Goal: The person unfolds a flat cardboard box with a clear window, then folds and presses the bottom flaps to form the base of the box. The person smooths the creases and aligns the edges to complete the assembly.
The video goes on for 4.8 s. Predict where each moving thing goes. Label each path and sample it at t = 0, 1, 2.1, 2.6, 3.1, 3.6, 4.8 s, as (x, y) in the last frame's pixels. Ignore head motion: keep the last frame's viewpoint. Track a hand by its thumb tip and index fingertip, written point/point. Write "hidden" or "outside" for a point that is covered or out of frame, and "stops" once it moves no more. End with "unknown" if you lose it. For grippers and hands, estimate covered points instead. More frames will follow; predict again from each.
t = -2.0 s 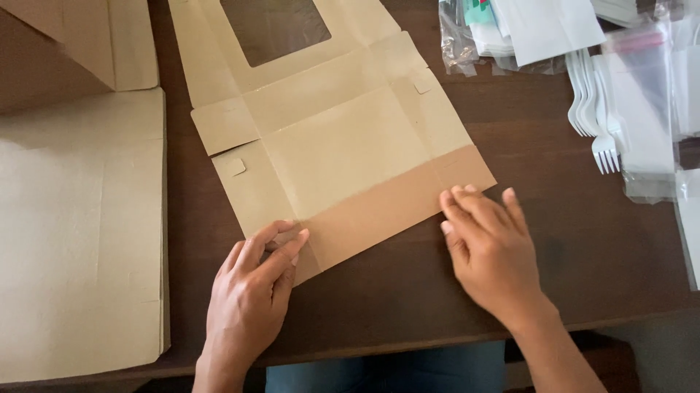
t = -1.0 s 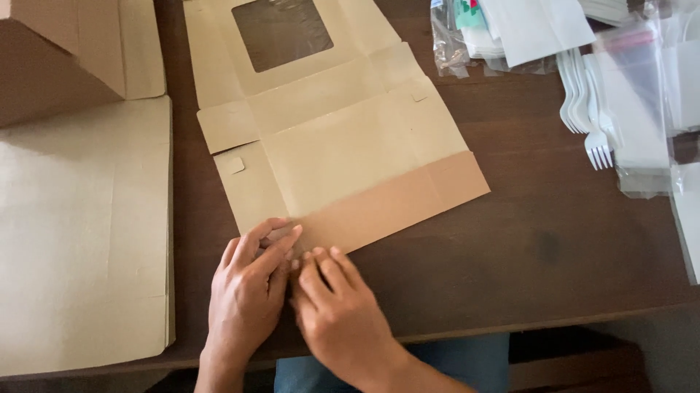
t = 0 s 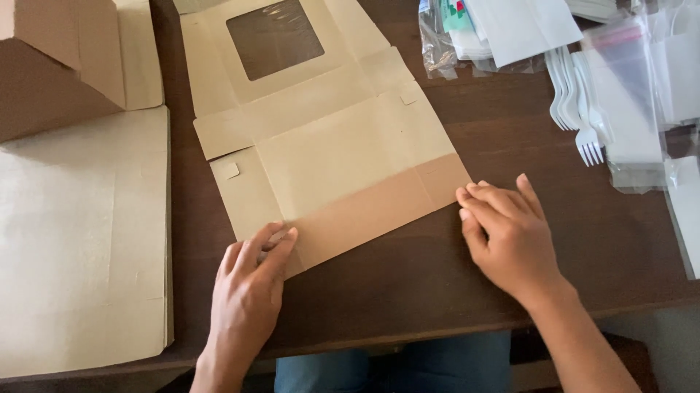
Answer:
left hand: (272, 261)/(291, 236) (424, 259)/(431, 208) (287, 275)/(291, 252) (280, 276)/(288, 253) (282, 276)/(289, 251) (277, 276)/(290, 252) (297, 299)/(314, 257)
right hand: (466, 213)/(457, 195) (460, 214)/(456, 197) (454, 218)/(444, 194) (403, 247)/(395, 224) (301, 294)/(299, 269) (324, 278)/(318, 256) (470, 210)/(460, 192)

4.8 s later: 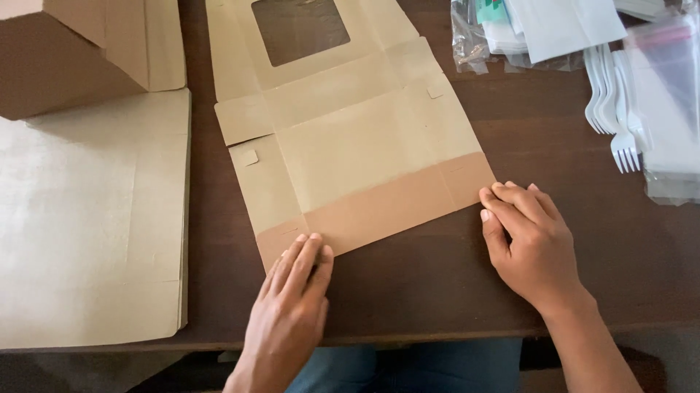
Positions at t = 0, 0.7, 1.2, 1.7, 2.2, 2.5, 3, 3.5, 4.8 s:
left hand: (309, 291)/(328, 250) (400, 258)/(417, 222) (433, 248)/(454, 208) (385, 269)/(403, 221) (302, 299)/(326, 254) (296, 294)/(317, 258) (297, 291)/(318, 258) (301, 289)/(312, 250) (303, 284)/(313, 250)
right hand: (492, 211)/(482, 193) (489, 213)/(482, 194) (480, 212)/(480, 197) (491, 211)/(483, 193) (489, 213)/(481, 192) (474, 222)/(466, 197) (404, 250)/(394, 228) (322, 290)/(315, 264) (462, 222)/(454, 205)

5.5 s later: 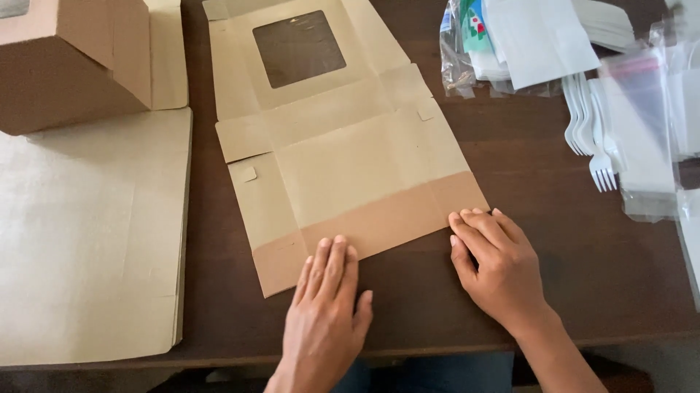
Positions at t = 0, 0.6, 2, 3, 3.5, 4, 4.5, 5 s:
left hand: (369, 293)/(353, 249) (425, 279)/(417, 231) (440, 274)/(445, 227) (360, 290)/(366, 252) (299, 275)/(311, 253) (298, 270)/(310, 254) stops
right hand: (461, 235)/(452, 218) (460, 235)/(453, 219) (461, 235)/(454, 219) (460, 241)/(443, 220) (455, 243)/(439, 226) (422, 252)/(418, 238) (413, 252)/(412, 239) (401, 258)/(404, 241)

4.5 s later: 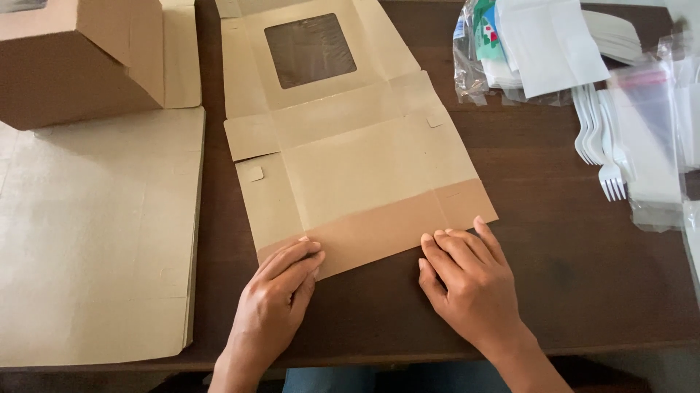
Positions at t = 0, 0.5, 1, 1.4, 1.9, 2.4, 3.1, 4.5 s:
left hand: (313, 271)/(323, 256) (314, 271)/(323, 254) (313, 270)/(323, 254) (306, 269)/(320, 253) (304, 270)/(319, 255) (319, 272)/(321, 257) (368, 255)/(369, 226) (399, 255)/(396, 227)
right hand: (426, 255)/(425, 242) (415, 261)/(417, 244) (386, 274)/(386, 254) (318, 302)/(315, 275) (382, 275)/(373, 253) (463, 250)/(455, 228) (473, 248)/(464, 225) (467, 245)/(462, 226)

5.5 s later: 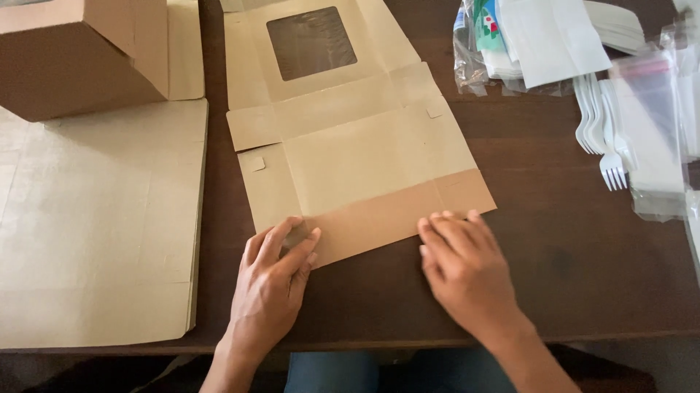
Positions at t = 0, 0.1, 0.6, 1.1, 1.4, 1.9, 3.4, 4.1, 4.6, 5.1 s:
flat cardboard box with clear window: (349, 138) (349, 138) (349, 141) (349, 138) (351, 140) (349, 141) (350, 138) (352, 139) (350, 140) (357, 193)
left hand: (311, 259)/(317, 234) (308, 257)/(317, 234) (299, 255)/(314, 234) (325, 265)/(314, 234) (309, 258)/(316, 236) (305, 256)/(312, 236) (334, 276)/(315, 235) (330, 269)/(316, 227) (314, 268)/(312, 251) (289, 369)/(309, 334)
right hand: (426, 250)/(418, 226) (408, 253)/(399, 230) (317, 281)/(310, 258) (407, 255)/(399, 236) (457, 239)/(448, 222) (445, 241)/(438, 224) (450, 236)/(448, 180) (438, 230)/(435, 192) (472, 211)/(453, 196) (546, 261)/(524, 237)

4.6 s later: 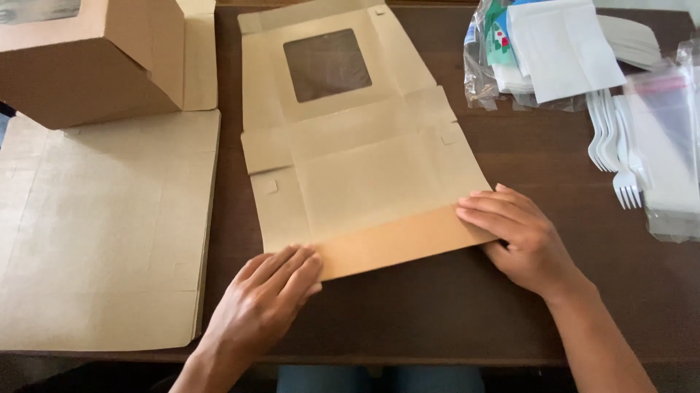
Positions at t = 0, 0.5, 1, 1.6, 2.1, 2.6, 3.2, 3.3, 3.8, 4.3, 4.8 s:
flat cardboard box with clear window: (359, 155) (364, 209) (378, 207) (359, 195) (363, 199) (363, 196) (356, 174) stops
left hand: (319, 283)/(318, 265) (291, 387)/(312, 352) (235, 210)/(216, 174) (264, 172)/(245, 147) (269, 184)/(249, 157) (367, 266)/(364, 214) (359, 228)/(358, 190) (353, 227)/(357, 189) (346, 223)/(351, 185) (352, 229)/(350, 186) (374, 257)/(359, 193)
right hand: (480, 229)/(462, 213) (557, 285)/(534, 258) (524, 181)/(552, 135) (438, 157)/(469, 104) (435, 162)/(463, 116) (432, 163)/(449, 132) (380, 231)/(396, 188) (360, 255)/(381, 197) (329, 320)/(349, 241) (390, 301)/(409, 234) (458, 266)/(456, 224)

